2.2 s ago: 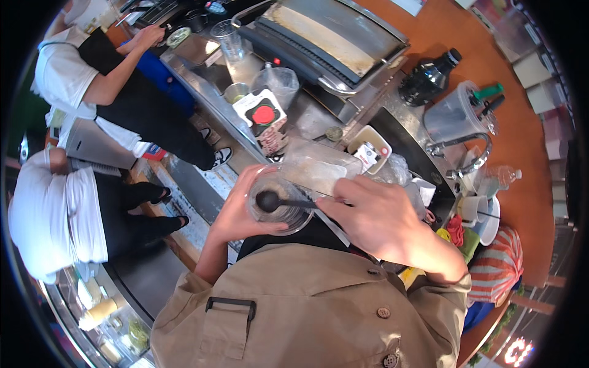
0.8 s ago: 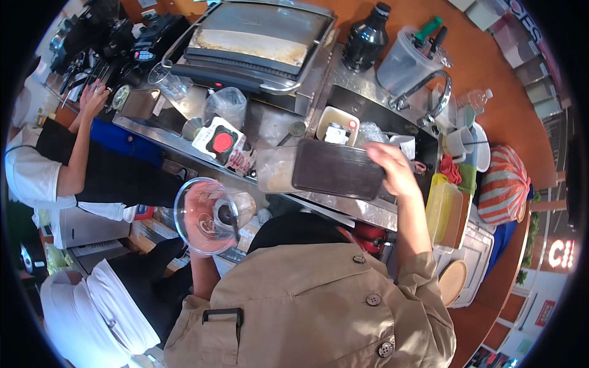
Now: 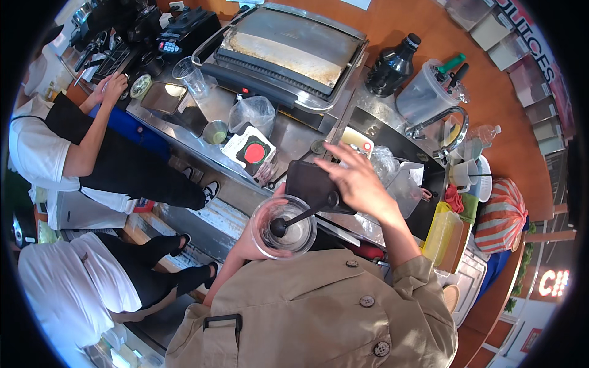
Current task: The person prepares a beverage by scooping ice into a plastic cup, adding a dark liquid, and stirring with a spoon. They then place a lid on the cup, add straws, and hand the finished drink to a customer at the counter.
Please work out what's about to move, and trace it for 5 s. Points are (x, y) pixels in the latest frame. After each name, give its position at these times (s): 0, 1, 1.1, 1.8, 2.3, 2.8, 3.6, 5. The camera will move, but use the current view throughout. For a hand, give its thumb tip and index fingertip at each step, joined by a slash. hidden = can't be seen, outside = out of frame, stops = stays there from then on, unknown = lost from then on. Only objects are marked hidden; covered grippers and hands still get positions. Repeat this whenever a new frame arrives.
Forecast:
clear plastic cup: (283, 226) (255, 227) (251, 224) (254, 222) (171, 251) (104, 247) (76, 239) (95, 155)
long black measuring spoon: (304, 215) hidden hidden (276, 216) (175, 231) (104, 232) (72, 226) hidden
clear powder container: (308, 191) (524, 104) (537, 99) (524, 90) hidden hidden hidden hidden
dark rectangular container lid: (318, 187) (552, 100) hidden hidden hidden hidden hidden hidden
left hand: (290, 257)/(286, 200) (276, 256)/(261, 176) (274, 257)/(250, 181) (291, 255)/(228, 199) (198, 260)/(158, 243) (118, 248)/(92, 243) (83, 232)/(72, 240) (99, 161)/(93, 147)
right hand: (329, 181)/(318, 163) (513, 143)/(521, 132) (537, 113)/(546, 122) (517, 65)/(531, 83) (521, 61)/(530, 69) unknown

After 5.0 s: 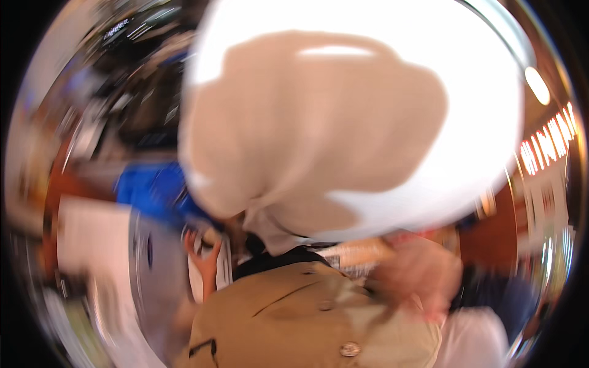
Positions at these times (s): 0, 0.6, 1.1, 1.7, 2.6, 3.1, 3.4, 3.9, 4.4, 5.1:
clear plastic cup: (202, 241) (230, 220) (231, 207) (226, 203) stops
long black measuring spoon: hidden (235, 212) (234, 204) (232, 189) (229, 184) (231, 183) stops
left hand: (219, 244)/(189, 232) (236, 229)/(223, 211) (238, 214)/(224, 202) (234, 201)/(223, 197) (229, 196)/(218, 196) stops
right hand: (406, 323)/(386, 331) (255, 188)/(258, 181) (219, 191)/(216, 189) (216, 199)/(213, 194) (217, 197)/(214, 191) (218, 199)/(213, 197) (218, 198)/(212, 197) (218, 199)/(213, 198) (218, 199)/(215, 195) (215, 195)/(217, 192)

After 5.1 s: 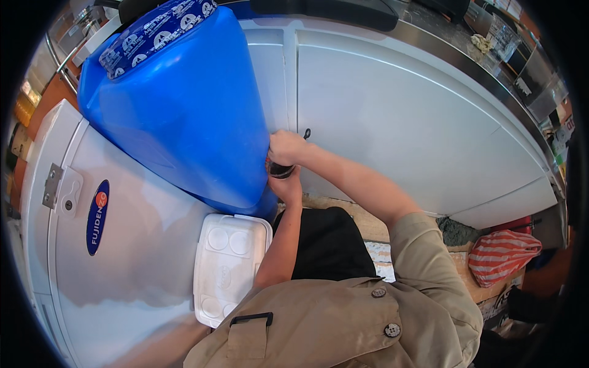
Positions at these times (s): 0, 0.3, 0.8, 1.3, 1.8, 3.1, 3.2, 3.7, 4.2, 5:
clear plastic cup: (282, 169) (281, 172) (280, 170) (278, 169) (325, 192) hidden hidden hidden hidden hidden
long black measuring spoon: (306, 136) (304, 137) (300, 136) (299, 141) (350, 183) hidden hidden hidden hidden hidden
left hand: (298, 164)/(273, 158) (297, 163)/(276, 157) (297, 162)/(275, 156) (296, 166)/(271, 158) (341, 211)/(317, 177) unknown
right hand: (268, 152)/(274, 149) (271, 160)/(271, 149) (270, 154)/(274, 153) (266, 152)/(269, 150) (361, 192)/(367, 175) unknown

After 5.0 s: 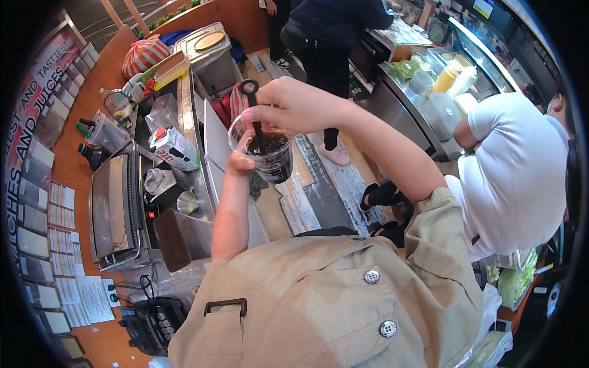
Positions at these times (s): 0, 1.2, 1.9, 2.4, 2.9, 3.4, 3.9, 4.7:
clear plastic cup: (264, 148) (278, 160) (280, 164) (276, 158) (225, 133) (194, 113) (178, 104) (142, 102)
long black measuring spoon: (256, 120) (282, 142) (287, 146) (281, 143) (223, 120) (194, 99) (178, 85) (148, 65)
left hand: (250, 166)/(274, 118) (292, 184)/(269, 134) (300, 183)/(264, 144) (297, 171)/(257, 145) (245, 140)/(207, 129) (211, 114)/(178, 113) (194, 97)/(163, 110) (159, 91)/(124, 114)
right hand: (245, 115)/(273, 117) (274, 140)/(282, 140) (284, 147)/(287, 147) (280, 144)/(279, 143) (220, 122)/(224, 123) (191, 99)/(194, 102) (178, 89)/(178, 90) (158, 41)/(154, 49)

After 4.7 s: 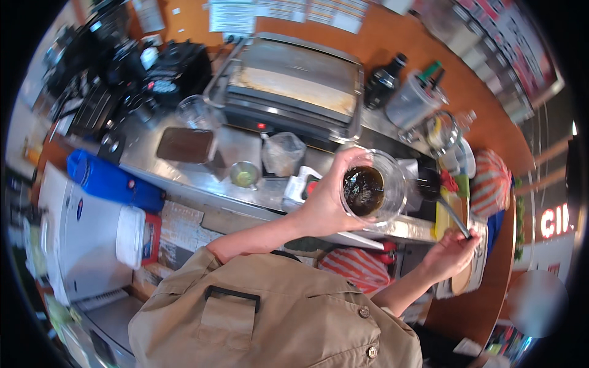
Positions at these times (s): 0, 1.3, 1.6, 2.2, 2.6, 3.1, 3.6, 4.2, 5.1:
clear plastic cup: (370, 189) (118, 274) (125, 280) (134, 290) (141, 293) (142, 284) (138, 278) (135, 274) (120, 259)
white cooler lid: (130, 236) (138, 235) (123, 232) (112, 225) stops
white plastic ice scoop: hidden hidden (111, 255) (131, 257) (135, 256) (133, 256) (133, 256) (128, 253) (92, 260)
left hand: (373, 223)/(365, 149) (122, 265)/(114, 280) (128, 271)/(123, 287) (135, 280)/(133, 297) (140, 284)/(140, 300) (142, 275)/(141, 290) (140, 272)/(136, 282) (138, 269)/(131, 278) (124, 255)/(116, 261)
right hand: (475, 243)/(467, 232) (147, 208)/(153, 214) (124, 201)/(124, 203) (151, 243)/(150, 241) (152, 241)/(153, 240) (150, 241)/(152, 242) (150, 236)/(151, 240) (147, 230)/(149, 234) (110, 226)/(113, 229)

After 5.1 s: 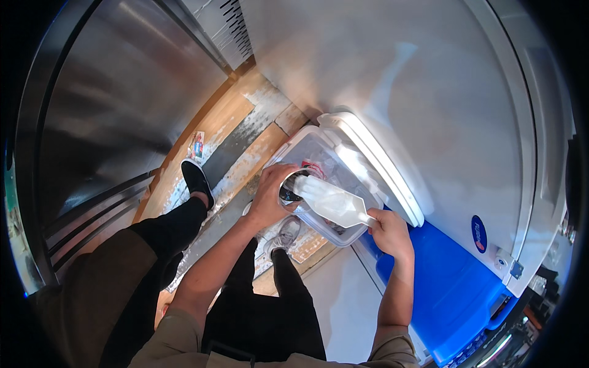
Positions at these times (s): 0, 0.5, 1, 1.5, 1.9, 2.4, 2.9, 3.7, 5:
clear plastic cup: (294, 187) (285, 188) (208, 189) (210, 199) (246, 182) (263, 184) (289, 204) (294, 207) (341, 367)
white plastic ice scoop: (333, 202) (336, 195) (296, 175) (287, 170) (300, 177) (332, 206) (334, 249) (347, 299) hidden
left hand: (297, 203)/(296, 167) (289, 201)/(276, 165) (228, 201)/(192, 174) (229, 210)/(197, 183) (258, 197)/(237, 165) (271, 199)/(255, 166) (292, 218)/(282, 182) (299, 225)/(289, 181) outside/(377, 334)
right hand: (375, 224)/(366, 218) (399, 239)/(393, 226) (309, 188)/(310, 188) (303, 186)/(302, 185) (321, 200)/(317, 196) (359, 227)/(352, 221) (374, 251)/(370, 244) (388, 269)/(386, 262) (306, 277)/(317, 259)

